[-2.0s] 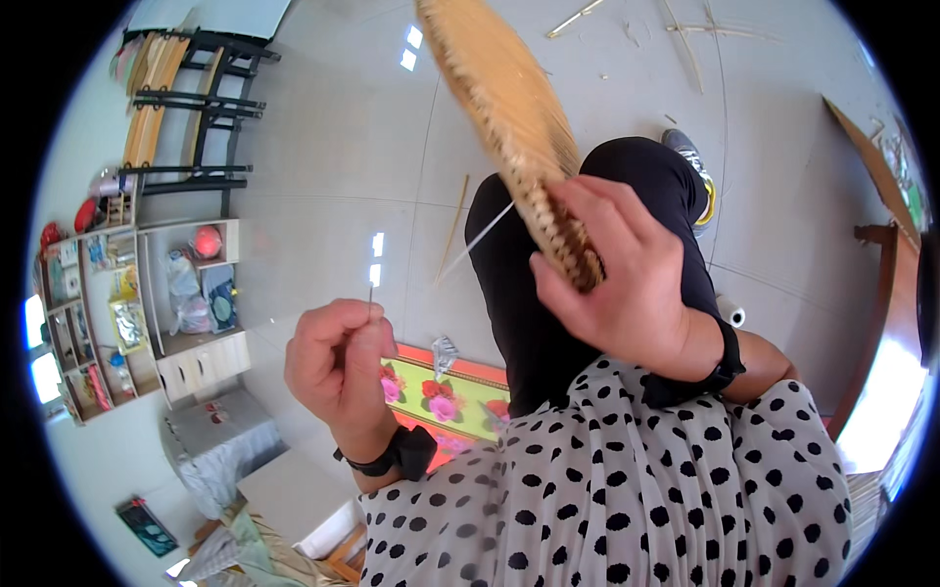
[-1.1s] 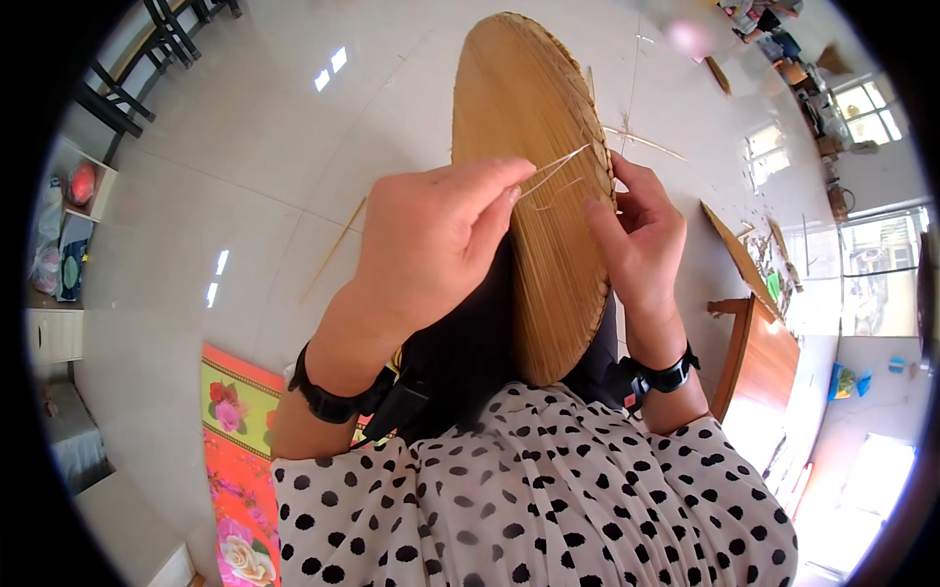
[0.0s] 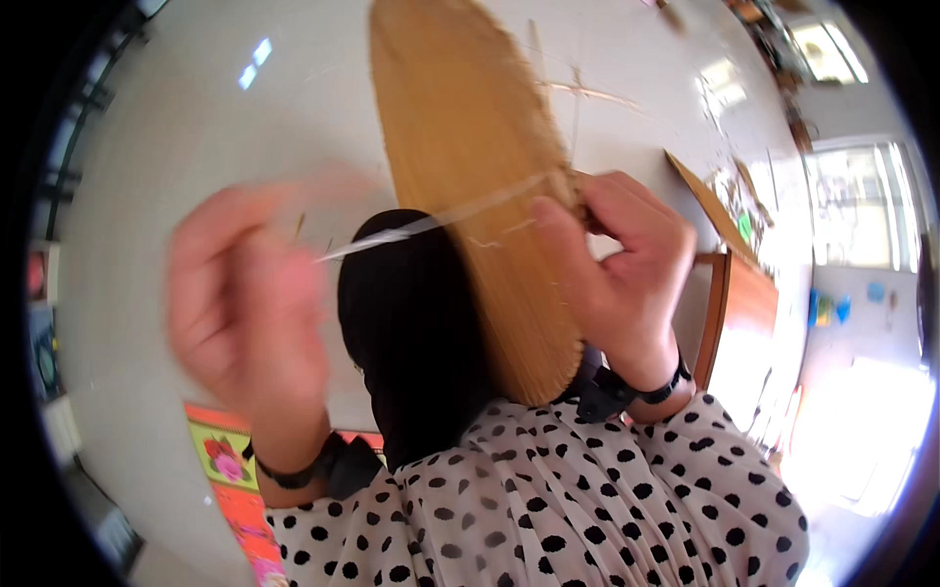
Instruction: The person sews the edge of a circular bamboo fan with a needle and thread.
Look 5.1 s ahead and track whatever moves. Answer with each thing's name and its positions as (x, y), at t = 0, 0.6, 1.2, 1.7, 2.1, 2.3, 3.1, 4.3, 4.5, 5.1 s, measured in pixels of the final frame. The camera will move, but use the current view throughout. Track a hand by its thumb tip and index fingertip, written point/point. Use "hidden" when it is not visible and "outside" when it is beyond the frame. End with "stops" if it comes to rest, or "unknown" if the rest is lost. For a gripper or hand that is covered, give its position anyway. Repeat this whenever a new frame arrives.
round bamboo fan: (482, 191) (509, 184) (496, 180) (472, 139) (448, 222) (447, 226) (446, 225) (380, 192) (408, 181) (412, 178)
sewing needle with white thread: (323, 252) hidden hidden hidden (486, 285) (481, 278) (480, 278) (341, 324) (332, 326) (343, 334)
right hand: (533, 211)/(557, 209) (463, 331)/(478, 282) (445, 327)/(455, 277) (482, 305)/(500, 263) (516, 279)/(541, 238) (523, 276)/(546, 242) (524, 276)/(544, 246) (439, 345)/(428, 272) (462, 358)/(430, 271) (450, 392)/(426, 287)

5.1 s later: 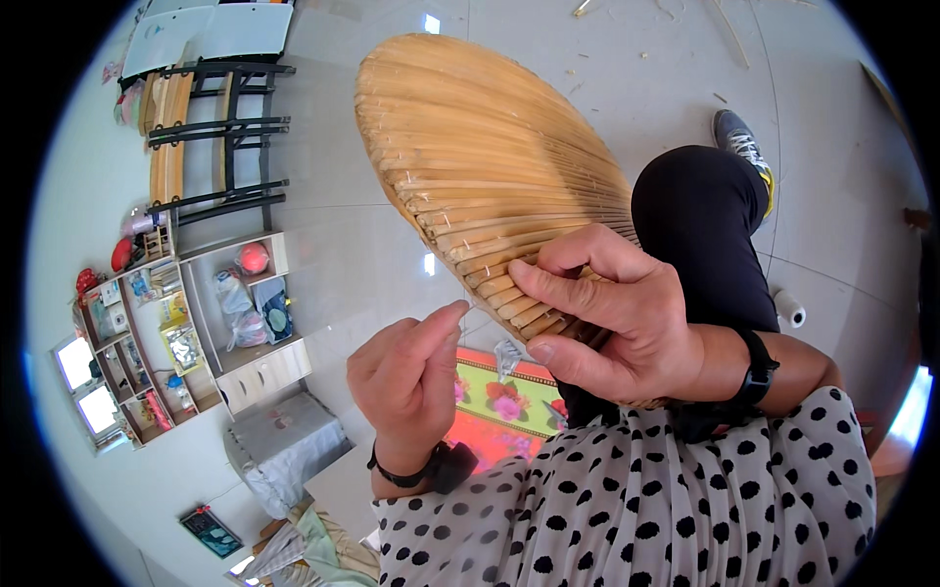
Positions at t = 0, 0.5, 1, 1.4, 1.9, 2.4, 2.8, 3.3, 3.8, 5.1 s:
round bamboo fan: (499, 183) (497, 183) (500, 186) (474, 197) (505, 242) (516, 229) (507, 229) (480, 207) (477, 193) (502, 157)
sewing needle with white thread: (474, 301) (465, 317) (476, 307) (505, 282) (506, 285) (519, 273) (510, 276) (500, 285) (492, 297) (528, 232)
left hand: (448, 323)/(455, 305) (453, 327)/(452, 312) (465, 316)/(458, 308) (480, 304)/(472, 300) (482, 304)/(480, 301) (492, 304)/(508, 277) (485, 320)/(504, 284) (470, 309)/(479, 297) (472, 303)/(475, 296) (479, 269)/(448, 277)
right hand: (536, 355)/(518, 273) (530, 357)/(517, 286) (533, 352)/(517, 276) (522, 346)/(525, 271) (546, 315)/(542, 258) (569, 300)/(558, 240) (559, 303)/(548, 246) (533, 316)/(532, 259) (517, 328)/(517, 267) (526, 293)/(522, 246)

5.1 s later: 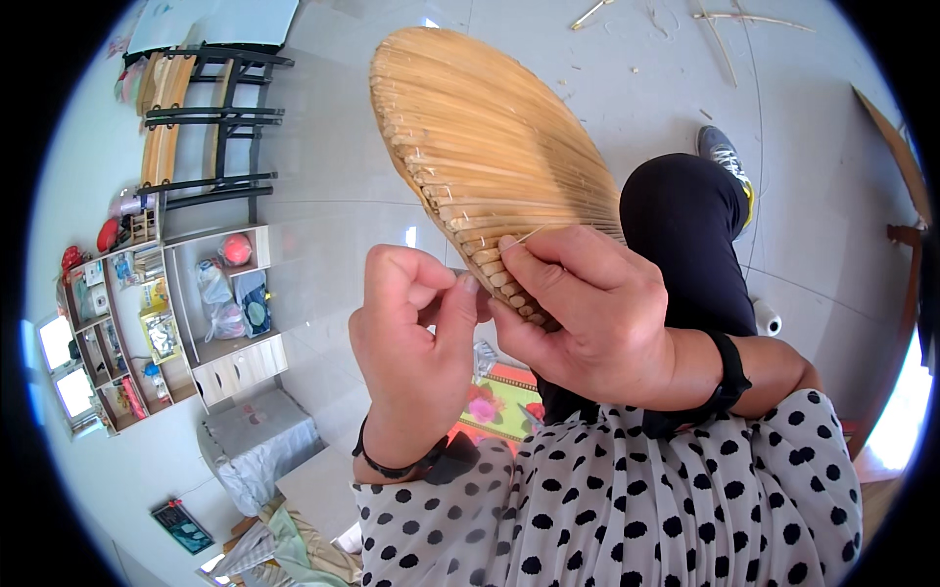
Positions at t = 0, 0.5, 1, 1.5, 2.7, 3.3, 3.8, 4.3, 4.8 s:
round bamboo fan: (496, 164) (471, 162) (492, 222) (529, 184) (622, 156) (683, 179) (673, 188) (679, 190) (669, 209)
sewing needle with white thread: (517, 241) (504, 209) (490, 177) (481, 118) hidden (671, 252) (659, 254) (593, 259) (498, 219)
left hand: (465, 275)/(435, 281) (373, 271)/(358, 239) (427, 196)/(437, 174) (434, 135)/(408, 130) (645, 275)/(613, 234) (684, 280)/(691, 270) (676, 265)/(676, 271) (553, 251)/(577, 246) (512, 240)/(531, 233)
right hand: (511, 301)/(511, 254) (500, 287)/(500, 241) (491, 259)/(488, 214) (594, 102)/(569, 60) (675, 208)/(673, 181) (719, 235)/(736, 253) (699, 264)/(723, 271) (714, 259)/(734, 256) (697, 269)/(716, 244)

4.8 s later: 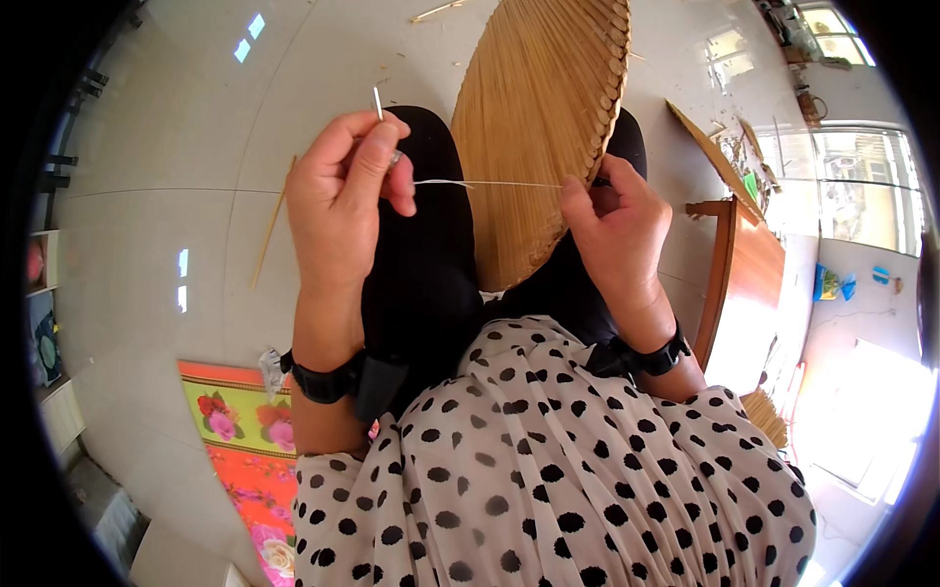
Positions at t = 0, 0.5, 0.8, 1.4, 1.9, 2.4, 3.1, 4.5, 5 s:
round bamboo fan: (539, 132) (544, 122) (521, 119) (470, 72) (522, 134) (521, 120) (524, 113) (511, 125) (521, 123)
sewing needle with white thread: (379, 106) (548, 198) (485, 178) (394, 189) (509, 210) (494, 148) (546, 167) (466, 90) (448, 124)
left hand: (391, 129)/(409, 129) (539, 203)/(543, 190) (469, 175)/(475, 172) (405, 192)/(409, 192) (476, 219)/(479, 218) (518, 173)/(529, 178) (510, 161)/(524, 162) (434, 128)/(445, 112) (425, 152)/(434, 141)
right hand: (567, 183)/(581, 165) (559, 199)/(583, 164) (501, 209)/(536, 148) (462, 229)/(488, 166) (525, 216)/(548, 177) (545, 206)/(566, 188) (559, 194)/(576, 172) (552, 197)/(570, 171) (555, 190)/(577, 165)

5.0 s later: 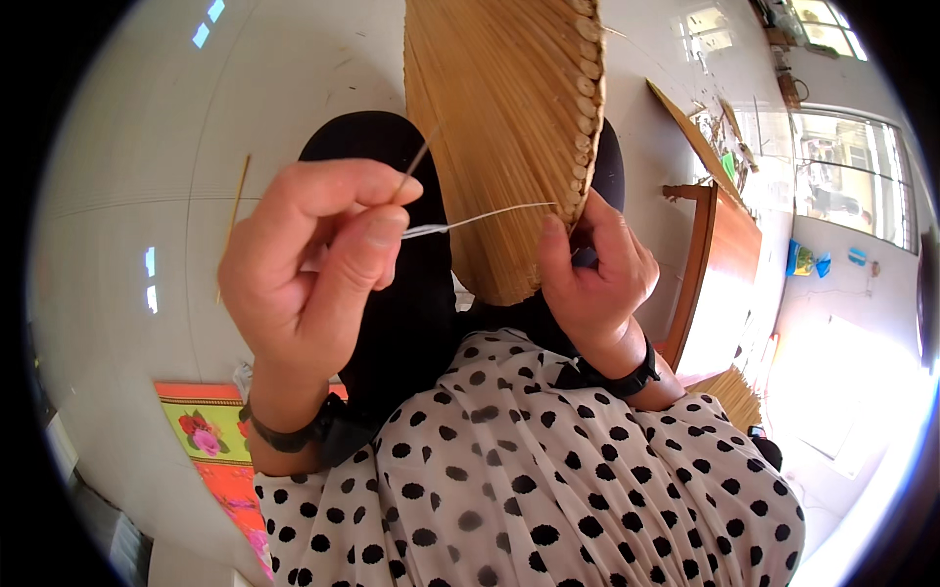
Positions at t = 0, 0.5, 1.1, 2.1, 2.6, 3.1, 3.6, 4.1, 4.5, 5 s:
round bamboo fan: (507, 132) (514, 133) hidden (406, 76) (394, 61) (391, 49) (405, 45) (407, 45) (404, 54) (410, 52)
sewing needle with white thread: (416, 161) (535, 212) (534, 211) (379, 255) (347, 297) (364, 262) (381, 256) (367, 269) (375, 273) (411, 241)
left hand: (385, 203)/(397, 189) (460, 233)/(496, 208) (459, 233)/(499, 206) (347, 271)/(362, 244) (322, 300)/(335, 276) (346, 258)/(354, 240) (370, 250)/(378, 231) (345, 272)/(350, 256) (354, 268)/(355, 259) (375, 253)/(371, 246)

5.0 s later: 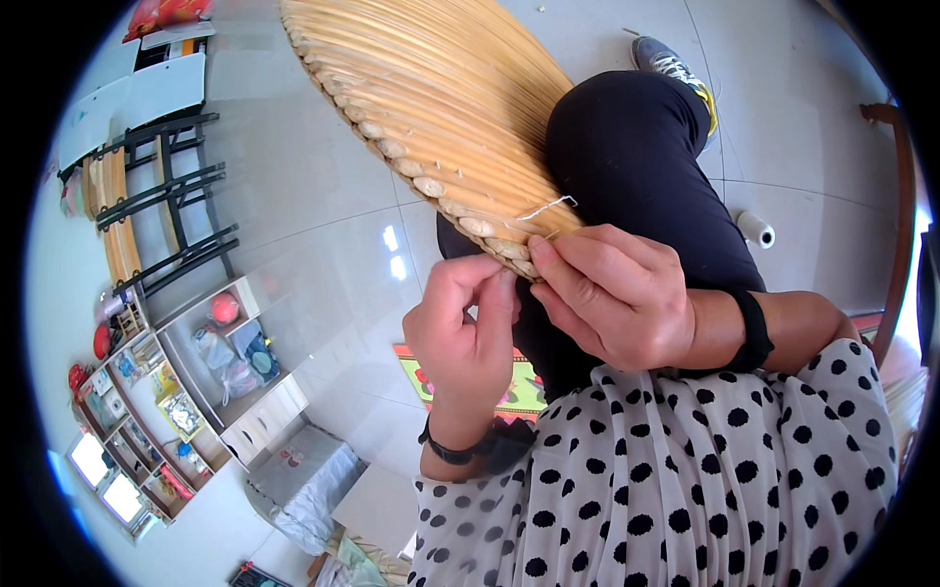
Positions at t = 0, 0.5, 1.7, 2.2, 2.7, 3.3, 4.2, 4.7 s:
round bamboo fan: (448, 110) (441, 100) (454, 91) (474, 153) (461, 106) (482, 60) (448, 172) (426, 209)
sewing needle with white thread: (529, 255) (517, 231) (514, 225) (504, 217) (469, 128) (488, 162) (530, 245) (506, 289)
left hand: (499, 271)/(493, 268) (488, 226)/(461, 226) (476, 230)/(419, 220) (382, 198)/(422, 148) (385, 166)/(372, 151) (580, 199)/(497, 145) (539, 240)/(511, 221) (488, 300)/(466, 319)
right hand: (549, 271)/(546, 247) (537, 282)/(527, 246) (545, 281)/(528, 241) (538, 276)/(509, 242) (545, 176)/(505, 160) (495, 155)/(533, 106) (562, 226)/(609, 249) (520, 286)/(533, 266)

